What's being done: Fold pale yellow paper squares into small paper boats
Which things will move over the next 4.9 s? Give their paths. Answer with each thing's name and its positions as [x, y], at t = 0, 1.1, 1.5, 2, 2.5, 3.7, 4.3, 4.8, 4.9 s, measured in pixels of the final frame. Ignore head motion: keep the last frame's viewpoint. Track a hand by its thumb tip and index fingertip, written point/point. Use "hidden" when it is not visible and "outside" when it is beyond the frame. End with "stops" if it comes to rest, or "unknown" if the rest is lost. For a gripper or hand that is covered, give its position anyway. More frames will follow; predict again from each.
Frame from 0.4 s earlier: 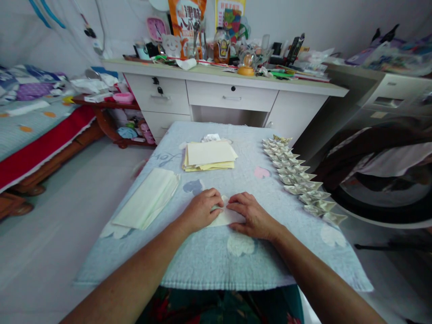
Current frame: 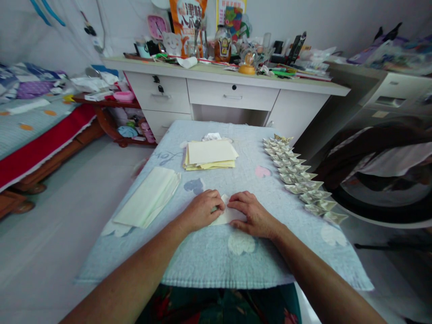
left hand: [222, 211]/[224, 213] [223, 215]/[225, 213] [214, 203]/[214, 206] [215, 203]/[214, 206] [215, 202]/[215, 205] [219, 209]/[224, 199] [216, 218]/[221, 203] stops
right hand: [232, 226]/[226, 209] [234, 220]/[228, 209] stops

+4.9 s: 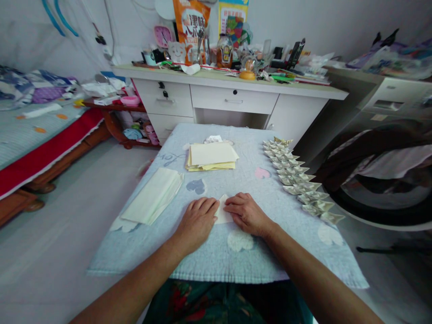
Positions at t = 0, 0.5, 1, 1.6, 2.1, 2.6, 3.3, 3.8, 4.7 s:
left hand: [214, 217]/[222, 205] [215, 217]/[222, 206] [215, 219]/[224, 214] [214, 218]/[220, 206] [215, 218]/[217, 209] [214, 219]/[216, 210] [212, 219]/[220, 201] [213, 219]/[223, 201] [205, 228]/[212, 218]

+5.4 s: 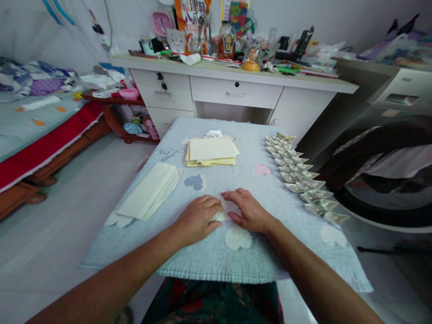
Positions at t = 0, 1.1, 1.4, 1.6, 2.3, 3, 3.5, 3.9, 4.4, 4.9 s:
left hand: [222, 224]/[225, 213] [217, 211]/[221, 213] [223, 222]/[224, 213] [224, 216]/[223, 214] [223, 211]/[224, 213] [218, 206]/[215, 208] [220, 211]/[220, 207] [223, 212]/[224, 212] [222, 207]/[218, 210] [216, 205]/[211, 206]
right hand: [231, 216]/[222, 199] [231, 220]/[227, 210] [232, 210]/[226, 211] [232, 208]/[227, 211] [230, 210]/[226, 211] [234, 205]/[235, 206] [235, 207]/[236, 205] [230, 211]/[227, 211] [230, 206]/[231, 207] [237, 202]/[240, 204]

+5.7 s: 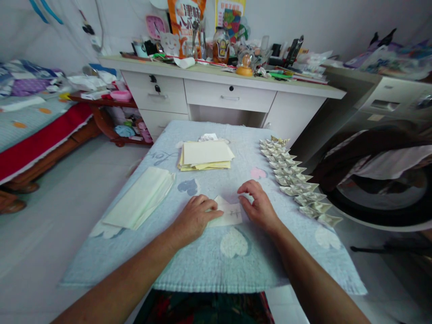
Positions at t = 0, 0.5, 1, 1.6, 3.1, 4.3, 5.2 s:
pale yellow folded paper sheet: [225, 212] [216, 213] [215, 213] [214, 213] [217, 214] [218, 200] [223, 205]
left hand: [215, 217]/[225, 215] [207, 213]/[208, 213] [204, 212]/[204, 212] [210, 213]/[205, 211] [213, 211]/[216, 191] [208, 207]/[215, 203] [214, 216]/[218, 217]
right hand: [241, 198]/[238, 195] [225, 210]/[223, 211] [226, 211]/[224, 211] [215, 211]/[223, 209] [223, 208]/[225, 202] [232, 205]/[227, 202] [240, 213]/[232, 212]

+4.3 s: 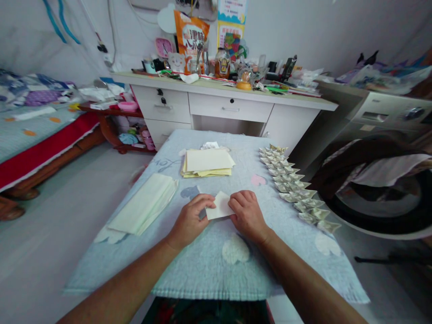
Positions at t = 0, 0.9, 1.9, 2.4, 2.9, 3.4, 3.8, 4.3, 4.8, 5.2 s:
left hand: [210, 213]/[217, 209] [216, 223]/[220, 223] [215, 214]/[213, 216] [214, 215]/[212, 217] [212, 210]/[208, 215] [211, 211]/[207, 214] [211, 212]/[207, 214] [211, 212]/[215, 201] [218, 220]/[228, 218] [222, 228]/[233, 216]
right hand: [234, 211]/[228, 208] [241, 220]/[234, 218] [245, 212]/[242, 212] [242, 211]/[242, 213] [241, 208]/[243, 213] [241, 207]/[243, 213] [241, 207]/[243, 213] [241, 206]/[244, 213] [244, 204]/[244, 211] [241, 205]/[242, 210]

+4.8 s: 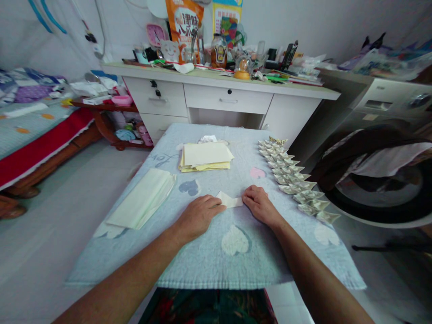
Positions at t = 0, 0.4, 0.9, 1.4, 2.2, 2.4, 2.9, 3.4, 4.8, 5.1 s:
pale yellow folded paper sheet: [227, 201] [226, 201] [226, 200] [226, 200] [223, 199] [222, 199] [219, 201] [219, 201] [217, 204] [216, 202]
left hand: [217, 213]/[227, 211] [221, 221]/[232, 209] [221, 221]/[231, 206] [224, 224]/[231, 207] [223, 229]/[229, 209] [218, 232]/[224, 210] [204, 230]/[211, 207] [215, 231]/[218, 213] [203, 221]/[208, 215] [196, 215]/[201, 214]
right hand: [243, 197]/[243, 204] [240, 199]/[241, 203] [239, 198]/[241, 202] [240, 198]/[242, 202] [234, 201]/[231, 205] [229, 203]/[230, 203] [219, 206]/[229, 201] [217, 205]/[229, 200] [224, 211]/[221, 203] [224, 205]/[223, 207]

